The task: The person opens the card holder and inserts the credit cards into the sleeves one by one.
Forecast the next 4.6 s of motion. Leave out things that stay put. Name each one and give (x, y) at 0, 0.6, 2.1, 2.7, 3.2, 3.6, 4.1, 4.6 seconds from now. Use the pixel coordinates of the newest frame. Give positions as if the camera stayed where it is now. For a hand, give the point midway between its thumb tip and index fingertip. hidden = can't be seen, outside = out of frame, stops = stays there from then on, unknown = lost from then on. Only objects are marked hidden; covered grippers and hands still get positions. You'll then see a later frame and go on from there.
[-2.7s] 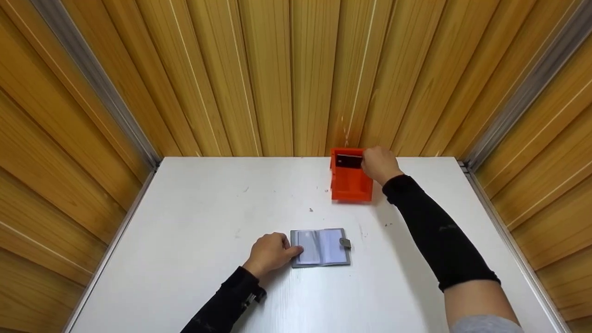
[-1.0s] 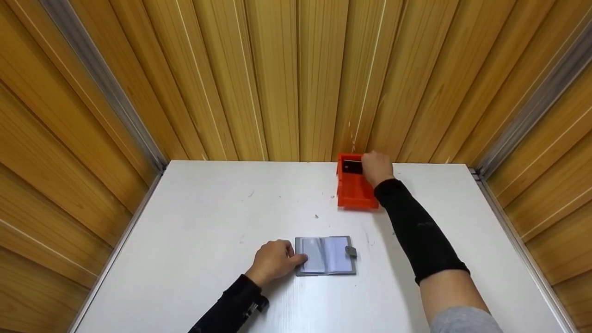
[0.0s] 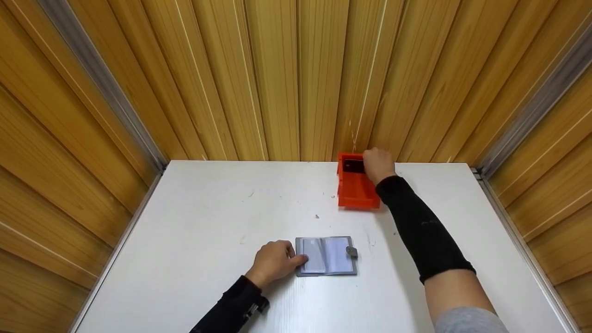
black credit card with chip: (354, 166) (356, 167) (356, 164) (357, 153) (351, 167) (334, 190) (326, 219) (331, 238)
right hand: (375, 163) (376, 166) (377, 165) (377, 161) (369, 173) (354, 198) (345, 227) (350, 246)

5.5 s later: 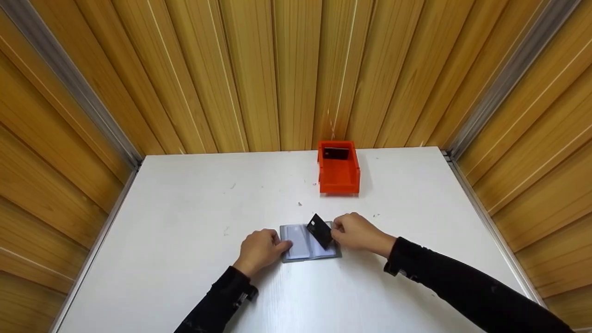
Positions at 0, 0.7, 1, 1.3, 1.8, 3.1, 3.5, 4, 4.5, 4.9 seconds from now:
black credit card with chip: (320, 231) (316, 234) (313, 235) (311, 236) (308, 237) (297, 239) stops
right hand: (342, 238) (339, 242) (334, 245) (331, 247) (328, 250) (317, 253) (315, 252) (317, 252) (323, 235) (335, 201)

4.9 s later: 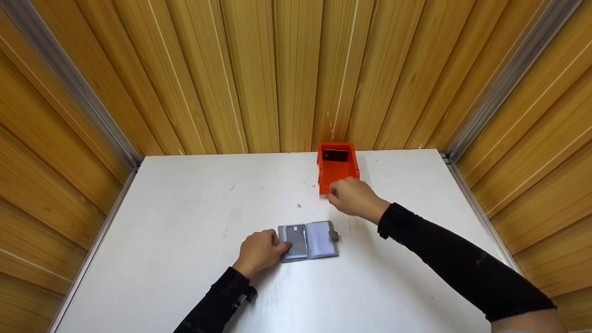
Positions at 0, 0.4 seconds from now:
right hand: (335, 202) (347, 180)

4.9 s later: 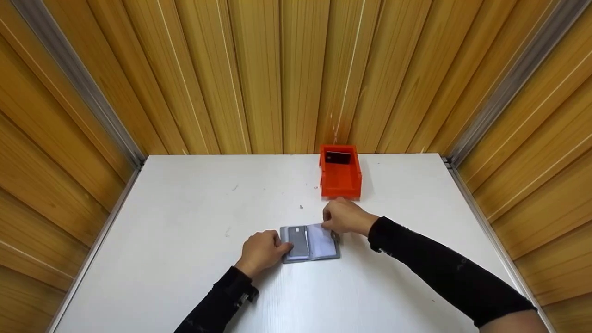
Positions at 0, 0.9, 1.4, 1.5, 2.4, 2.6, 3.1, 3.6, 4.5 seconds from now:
right hand: (331, 230) (310, 226) (301, 230) (299, 231) (311, 214) (321, 199) (348, 167) (355, 161) (355, 157)

